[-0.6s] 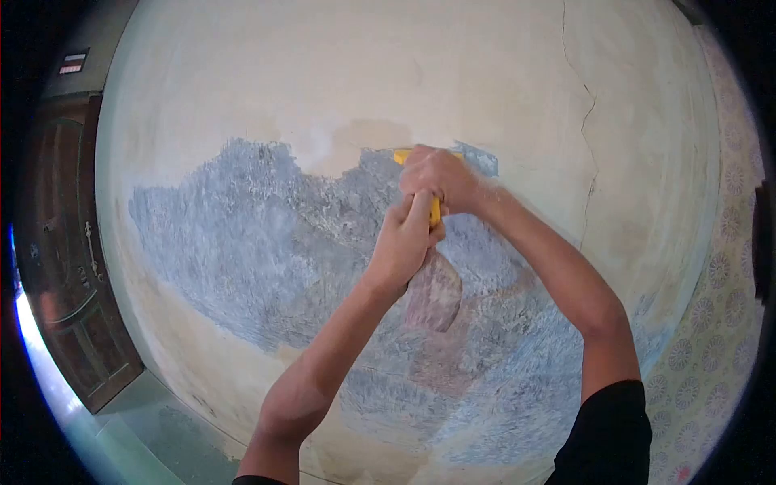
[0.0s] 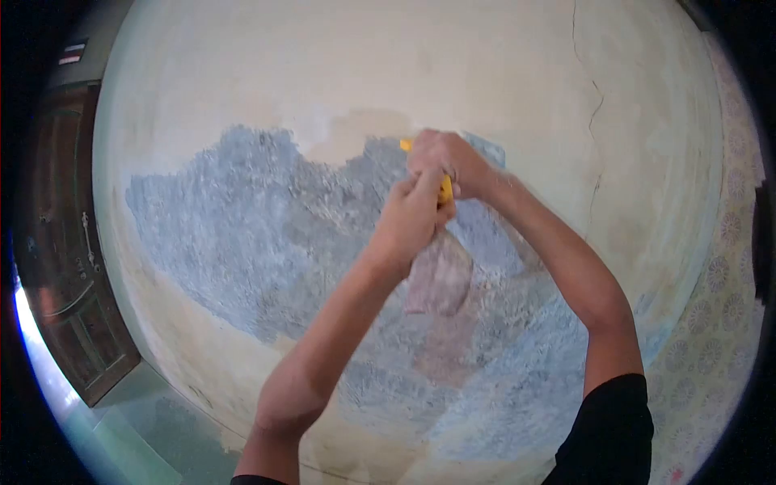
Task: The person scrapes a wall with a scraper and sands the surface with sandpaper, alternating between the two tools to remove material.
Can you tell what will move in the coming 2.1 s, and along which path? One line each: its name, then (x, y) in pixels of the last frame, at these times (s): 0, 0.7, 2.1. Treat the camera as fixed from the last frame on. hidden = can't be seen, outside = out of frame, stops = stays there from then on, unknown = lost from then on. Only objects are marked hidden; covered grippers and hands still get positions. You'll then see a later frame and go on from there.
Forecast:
worn pinkish sandpaper sheet: (439, 276) (444, 294) (426, 284)

